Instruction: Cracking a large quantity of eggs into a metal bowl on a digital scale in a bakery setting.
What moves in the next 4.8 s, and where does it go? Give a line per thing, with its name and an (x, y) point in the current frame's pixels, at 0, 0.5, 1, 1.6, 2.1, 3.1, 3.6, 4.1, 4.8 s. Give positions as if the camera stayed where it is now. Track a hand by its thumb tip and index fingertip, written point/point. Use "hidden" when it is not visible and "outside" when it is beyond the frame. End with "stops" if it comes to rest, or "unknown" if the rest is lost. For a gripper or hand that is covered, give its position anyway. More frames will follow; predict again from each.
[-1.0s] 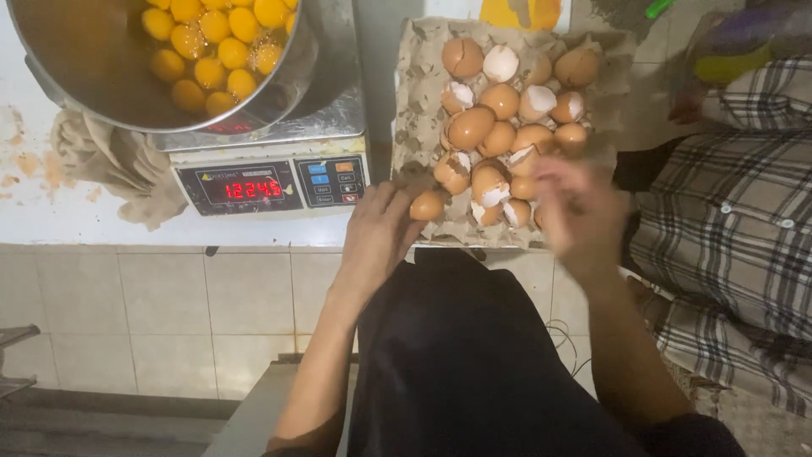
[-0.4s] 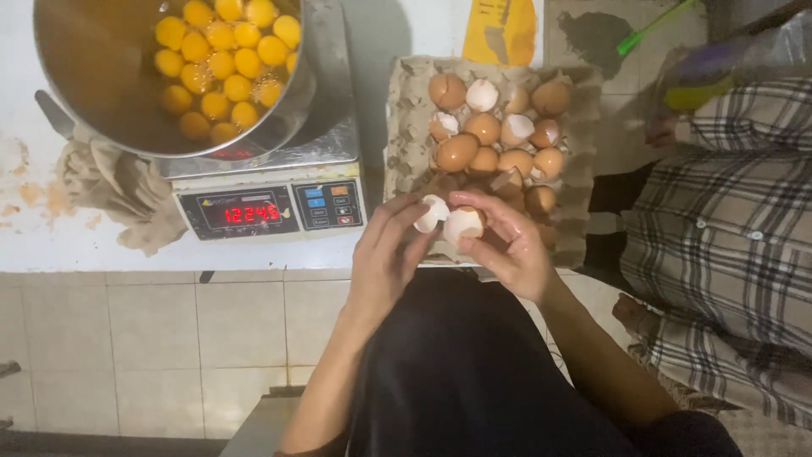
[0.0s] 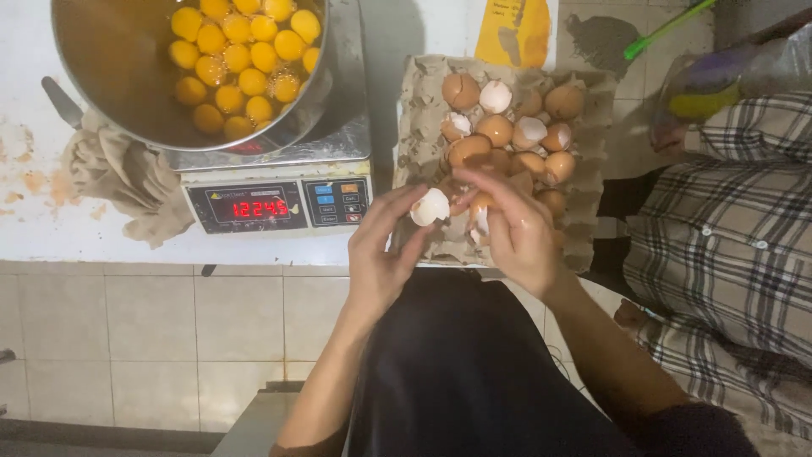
cardboard tray of cracked eggshells: (504, 159) (504, 159) (504, 159) (504, 159) (504, 159) (491, 175) (527, 205) (527, 212) (627, 346)
eggshell half: (430, 206) (258, 100) outside hidden hidden hidden hidden hidden hidden
eggshell half: (481, 216) (352, 65) outside (256, 68) (351, 148) hidden hidden hidden hidden
left hand: (431, 225)/(423, 186) (247, 130)/(239, 76) outside (89, 9)/outside (304, 169)/(317, 125) (418, 198)/(394, 184) (448, 207)/(429, 200) (450, 237)/(455, 217) (524, 360)/(526, 326)
right hand: (495, 200)/(461, 166) (366, 16)/(292, 31) outside outside (302, 160)/(329, 94) (573, 207)/(576, 207) (616, 264)/(616, 252) (544, 332)/(551, 329) outside/(682, 401)

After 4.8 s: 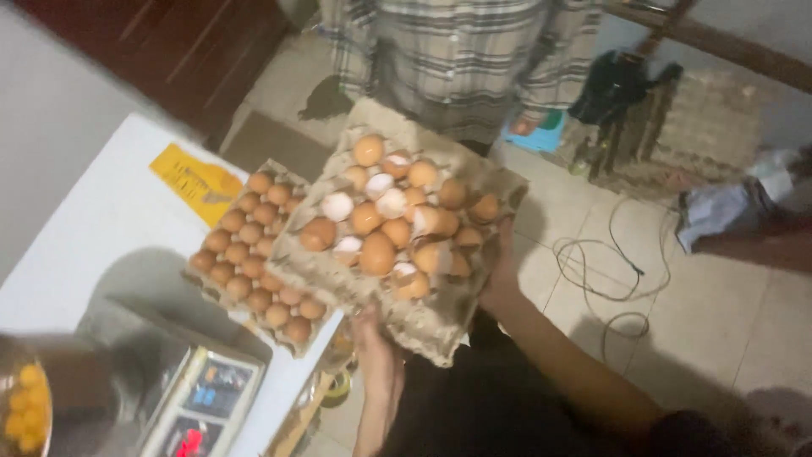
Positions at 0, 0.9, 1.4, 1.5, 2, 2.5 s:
cardboard tray of cracked eggshells: (396, 228) (492, 197) (469, 195) (465, 193) (442, 179) (418, 183)
left hand: (371, 309)/(367, 290) (489, 293)/(480, 312) (476, 300)/(472, 310) (465, 301)/(462, 312) (432, 287)/(430, 291) (417, 282)/(413, 290)
right hand: (511, 212)/(464, 206) (565, 157)/(551, 174) (549, 160)/(523, 167) (545, 157)/(520, 162) (527, 147)/(502, 151) (498, 163)/(483, 174)

